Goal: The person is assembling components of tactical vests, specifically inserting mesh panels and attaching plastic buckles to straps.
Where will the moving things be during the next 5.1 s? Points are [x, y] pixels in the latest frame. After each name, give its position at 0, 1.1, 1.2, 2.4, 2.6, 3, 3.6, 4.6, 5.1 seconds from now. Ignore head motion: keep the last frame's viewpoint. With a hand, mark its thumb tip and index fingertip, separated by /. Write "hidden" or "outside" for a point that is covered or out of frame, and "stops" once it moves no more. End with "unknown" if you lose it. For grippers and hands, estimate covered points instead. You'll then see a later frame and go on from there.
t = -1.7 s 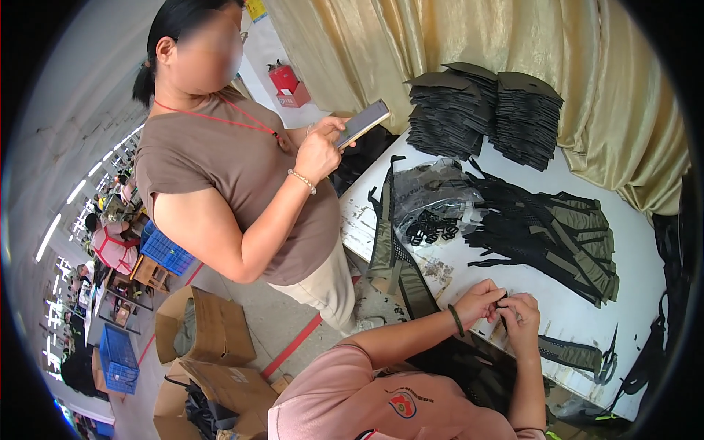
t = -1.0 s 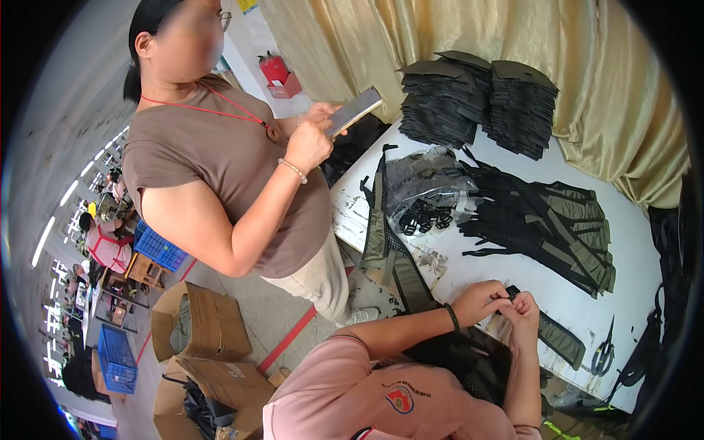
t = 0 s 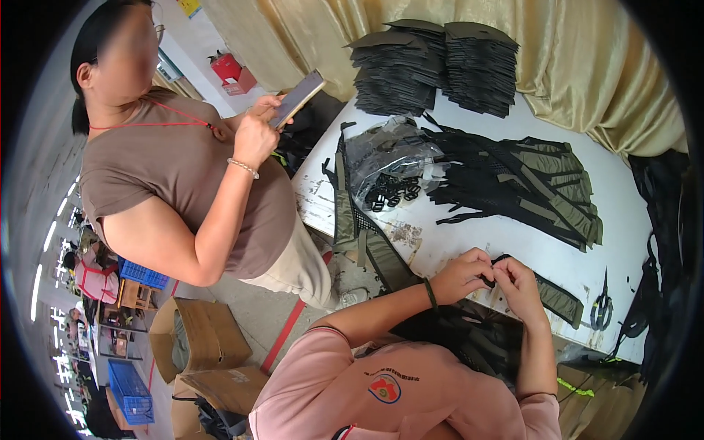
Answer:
olive and black mesh strap: hidden hidden [540, 225] [532, 283] [535, 288] [535, 293] [538, 294] stops
black plastic buckle: hidden hidden hidden hidden hidden [412, 192] [449, 246] [467, 258] [471, 256]
left hand: [488, 288]/[492, 280] [472, 279]/[476, 278] [479, 233]/[485, 235] [441, 252]/[444, 247] [421, 208]/[423, 204] [413, 205]/[409, 193] [442, 239]/[448, 242] [462, 247]/[466, 256] [466, 245]/[467, 253]
right hand: [499, 274]/[498, 274] [556, 219]/[552, 200] [553, 245]/[547, 222] [453, 258]/[451, 251] [457, 258]/[457, 254] [454, 262]/[454, 258] [467, 258]/[463, 252] [476, 266]/[475, 259] [479, 266]/[479, 257]

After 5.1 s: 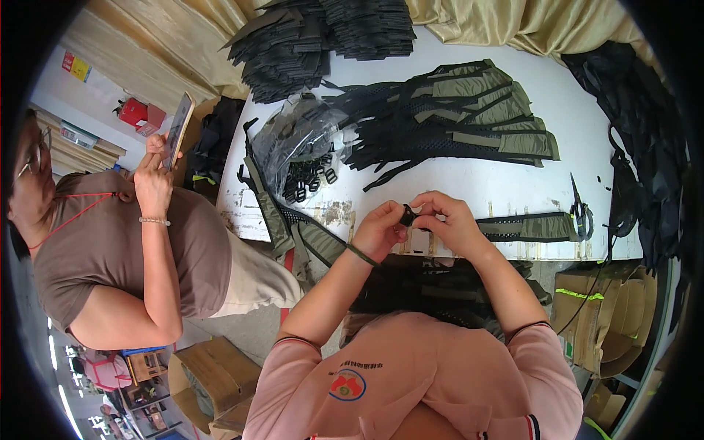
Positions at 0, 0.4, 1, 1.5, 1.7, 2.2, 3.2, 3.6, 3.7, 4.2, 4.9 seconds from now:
olive and black mesh strap: [502, 229] [506, 227] [500, 226] [486, 213] [488, 211] [489, 212] [506, 225] hidden hidden hidden hidden
black plastic buckle: [407, 216] [410, 215] [409, 216] [420, 220] [426, 219] [425, 218] [422, 250] hidden hidden hidden hidden
pile of olive mesh straps: [445, 119] [445, 119] [445, 119] [445, 119] [445, 119] [445, 119] [445, 119] [449, 117] [444, 124] [457, 134] [470, 147]
left hand: [398, 206]/[402, 213] [408, 205]/[405, 211] [409, 204]/[405, 208] [419, 212]/[415, 209] [422, 228]/[420, 216] [425, 239]/[422, 219] [411, 263]/[414, 254] [347, 295]/[340, 297] [341, 287]/[332, 291] [426, 107]/[407, 78] [445, 176]/[442, 177]
right hand: [418, 224]/[415, 215] [420, 224]/[417, 219] [417, 228]/[418, 220] [423, 226]/[427, 228] [429, 227]/[431, 230] [431, 229]/[428, 226] [436, 222]/[433, 216] [463, 156]/[475, 126] [456, 169]/[470, 138] [447, 203]/[470, 170] [473, 196]/[480, 184]

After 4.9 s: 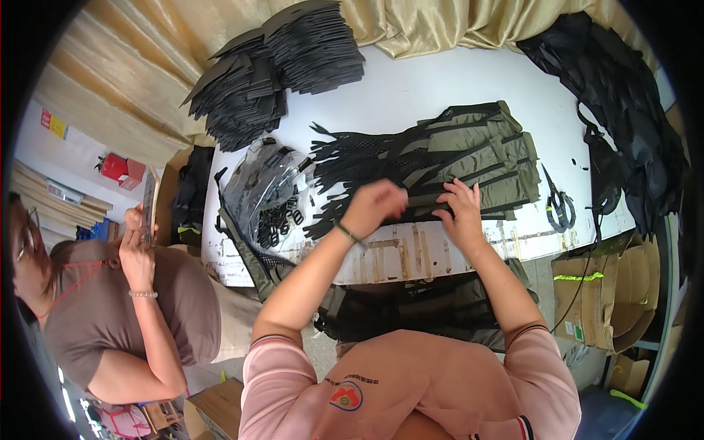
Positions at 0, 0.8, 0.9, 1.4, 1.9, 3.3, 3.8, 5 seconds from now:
olive and black mesh strap: [445, 213] [443, 249] [449, 247] [457, 248] [459, 248] [468, 253] stops
black plastic buckle: hidden hidden hidden [300, 213] [299, 222] [366, 254] stops
pile of olive mesh straps: [429, 165] [416, 177] stops
left hand: [406, 200]/[404, 202] [357, 258]/[352, 256] [360, 256]/[355, 254] [308, 218]/[295, 210] [310, 222]/[299, 223] [357, 244]/[364, 249] [359, 246]/[364, 252] [360, 246]/[364, 255]
right hand: [441, 213]/[445, 200] [427, 242]/[423, 223] [385, 259]/[377, 241] [369, 266]/[365, 261] [369, 257]/[364, 251] [378, 260]/[375, 258] stops

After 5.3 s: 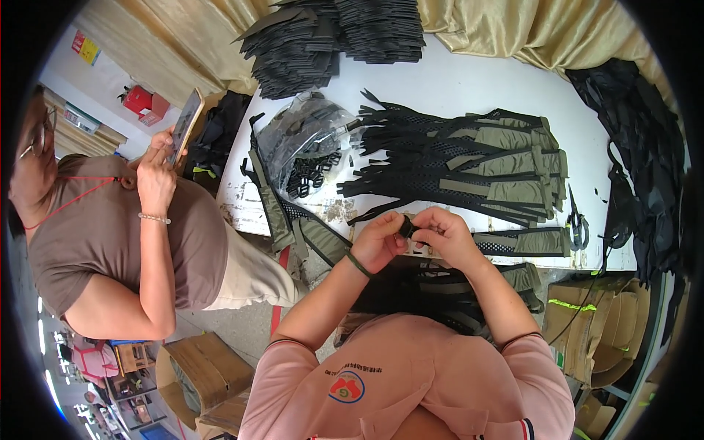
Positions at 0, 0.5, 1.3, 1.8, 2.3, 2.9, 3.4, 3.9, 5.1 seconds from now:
olive and black mesh strap: [499, 243] [501, 242] [492, 237] [493, 246] [472, 272] hidden hidden hidden hidden
black plastic buckle: [407, 228] [410, 224] [425, 220] [432, 228] [400, 261] hidden hidden hidden hidden
olive strap with buckle: [271, 205] [271, 205] [271, 205] [271, 205] [271, 205] [270, 209] [293, 225] [293, 214] hidden
olive strap with buckle: [319, 235] [319, 235] [319, 235] [319, 235] [319, 235] [319, 235] [307, 225] [304, 222] hidden
left hand: [401, 217]/[400, 225] [407, 213]/[408, 217] [426, 239]/[423, 222] [427, 239]/[430, 226] [395, 265]/[400, 257] [281, 241]/[272, 229] [336, 260]/[326, 256] [319, 244]/[323, 239] [391, 221]/[394, 219]
right hand: [417, 237]/[414, 228] [421, 230]/[418, 225] [425, 227]/[439, 219] [437, 221]/[434, 218] [450, 259]/[451, 255] [427, 290]/[430, 278] [345, 250]/[350, 222] [340, 240]/[343, 225] [445, 194]/[445, 174]

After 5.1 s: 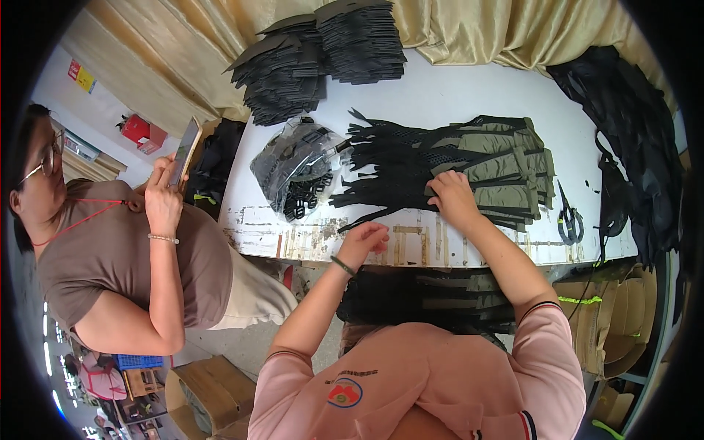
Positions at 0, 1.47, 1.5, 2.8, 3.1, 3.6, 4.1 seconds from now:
bundle of buckled mesh straps: [429, 297] [401, 283] [418, 278] [655, 336] [631, 324] [615, 313] [615, 313]
open cardboard box: [605, 321] [605, 321] [605, 321] [605, 321] [605, 321] [631, 317] [617, 330]
left hand: [385, 233]/[387, 231] [408, 304]/[411, 267] [416, 302]/[419, 262] [503, 221]/[496, 226] [473, 257]/[463, 258] [463, 278]/[458, 277] [449, 291]/[450, 289]
right hand: [435, 203]/[433, 184] [427, 340]/[438, 265] [434, 335]/[455, 258] unknown

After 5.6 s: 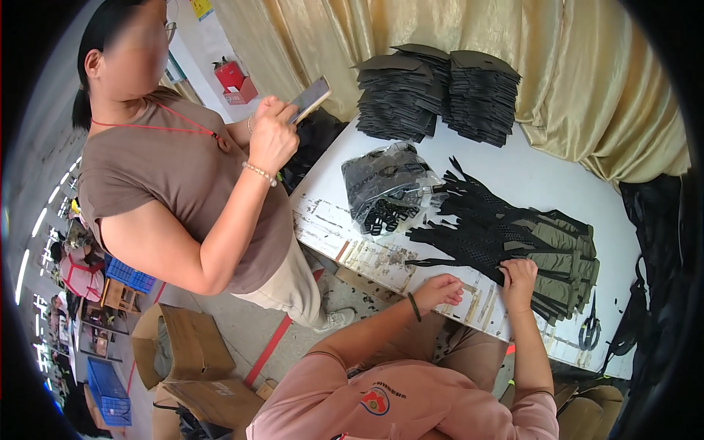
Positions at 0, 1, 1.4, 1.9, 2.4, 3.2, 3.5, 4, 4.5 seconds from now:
olive and black mesh strap: [497, 275] [507, 305] [508, 317] [510, 315] [504, 323] stops
left hand: [458, 286]/[462, 287] [432, 270]/[434, 269] [424, 289]/[425, 278] [416, 285]/[417, 281] [425, 289]/[424, 285] [410, 241]/[407, 233] [401, 235]/[401, 224] [390, 226]/[393, 221] [385, 223]/[392, 213]
right hand: [506, 271]/[508, 264] [523, 322]/[528, 320] [467, 321]/[476, 292] [466, 316]/[475, 292] [432, 296]/[428, 289] stops

